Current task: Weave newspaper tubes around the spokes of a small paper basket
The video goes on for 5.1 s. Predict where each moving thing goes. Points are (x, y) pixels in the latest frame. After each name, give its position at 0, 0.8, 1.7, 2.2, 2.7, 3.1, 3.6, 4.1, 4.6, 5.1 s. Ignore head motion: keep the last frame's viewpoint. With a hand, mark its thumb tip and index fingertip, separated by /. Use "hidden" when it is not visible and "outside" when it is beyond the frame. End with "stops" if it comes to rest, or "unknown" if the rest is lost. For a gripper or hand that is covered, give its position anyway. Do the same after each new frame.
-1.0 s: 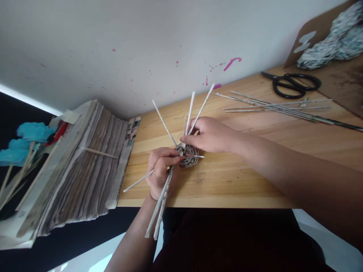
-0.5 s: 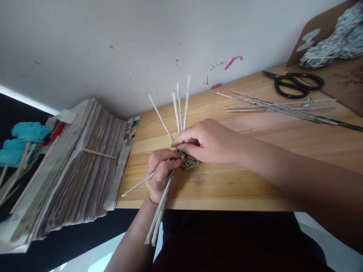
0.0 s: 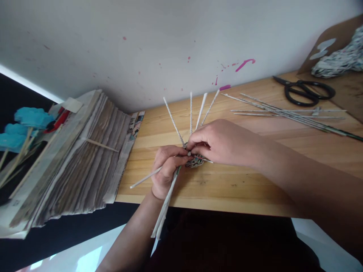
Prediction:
left hand: (190, 159)/(188, 161) (190, 160)/(190, 161) (190, 158)/(188, 160) (186, 157)/(184, 159) (187, 158)/(187, 158) (189, 155)/(186, 157) (187, 149)/(184, 150) (188, 143)/(186, 145) (193, 144)/(185, 144) (189, 141)/(185, 142)
right hand: (196, 148)/(189, 154) (198, 154)/(197, 159) (204, 158)/(197, 161) (194, 154)/(194, 159) (191, 161)/(195, 160) (189, 160)/(193, 157) (191, 155)/(192, 153) (199, 147)/(199, 147) (199, 150)/(193, 147) (192, 153)/(194, 150)

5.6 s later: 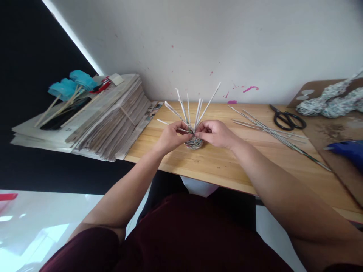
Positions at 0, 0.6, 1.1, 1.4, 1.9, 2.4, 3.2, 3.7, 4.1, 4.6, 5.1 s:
left hand: (192, 135)/(189, 133) (193, 136)/(190, 134) (188, 141)/(190, 137) (190, 140)/(191, 136) (188, 143)/(189, 140) (190, 142)/(185, 140) (187, 137)/(186, 138) (183, 137)/(184, 138) (185, 134)/(186, 134) (182, 134)/(186, 136) (181, 132)/(184, 134)
right hand: (195, 135)/(197, 135) (195, 136)/(195, 137) (193, 135)/(195, 135) (193, 135)/(195, 136) (194, 136)/(195, 136) (192, 136)/(194, 136) (192, 135)/(192, 136) (191, 134)/(190, 135) (191, 133)/(188, 134) (192, 135)/(191, 136) (192, 135)/(192, 136)

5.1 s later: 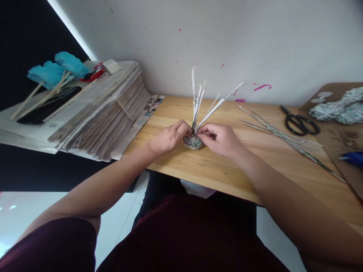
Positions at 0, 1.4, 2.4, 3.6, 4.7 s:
left hand: (186, 132)/(189, 134) (188, 139)/(190, 134) (193, 143)/(191, 135) (192, 142)/(191, 137) (191, 132)/(190, 134)

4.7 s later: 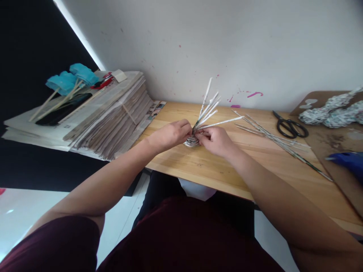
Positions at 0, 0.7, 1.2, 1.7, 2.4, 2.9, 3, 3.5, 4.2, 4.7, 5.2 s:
left hand: (189, 134)/(188, 136) (192, 137)/(191, 129) (189, 133)/(189, 131) (192, 140)/(189, 133) (191, 136)/(189, 133) (193, 139)/(191, 132) (193, 139)/(190, 132) (192, 136)/(189, 133) (193, 135)/(190, 131) (191, 135)/(189, 132) (189, 135)/(193, 132)

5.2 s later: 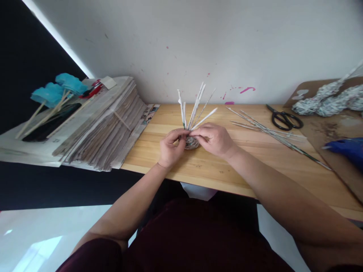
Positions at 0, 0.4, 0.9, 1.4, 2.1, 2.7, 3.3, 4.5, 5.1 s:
left hand: (185, 137)/(189, 134) (188, 138)/(191, 135) (188, 138)/(189, 138) (190, 138)/(190, 138) (191, 138)/(191, 139) (192, 137)/(190, 137) (191, 137)/(193, 136) (189, 132)/(183, 134) (186, 124)/(185, 125)
right hand: (195, 135)/(188, 137) (195, 135)/(191, 127) (192, 133)/(194, 134) (196, 128)/(201, 132) (193, 135)/(194, 135) (198, 140)/(200, 137) (195, 133)/(192, 133) stops

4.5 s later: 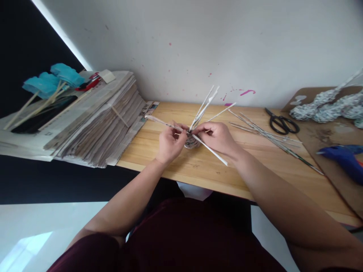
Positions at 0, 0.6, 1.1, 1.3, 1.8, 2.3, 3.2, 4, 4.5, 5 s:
left hand: (188, 131)/(182, 133) (185, 123)/(184, 124) (186, 119)/(186, 123) (188, 118)/(188, 122) (192, 136)/(189, 133) (188, 132)/(188, 133) (184, 127)/(180, 129) (186, 133)/(185, 133) (187, 134)/(187, 134) (191, 136)/(189, 134)
right hand: (199, 133)/(191, 134) (197, 132)/(191, 132) (199, 132)/(188, 133) (198, 133)/(187, 136) (200, 129)/(192, 132) (199, 132)/(193, 131) (196, 134)/(188, 135) (196, 137)/(187, 137) (191, 135)/(192, 134) (186, 138)/(184, 140)

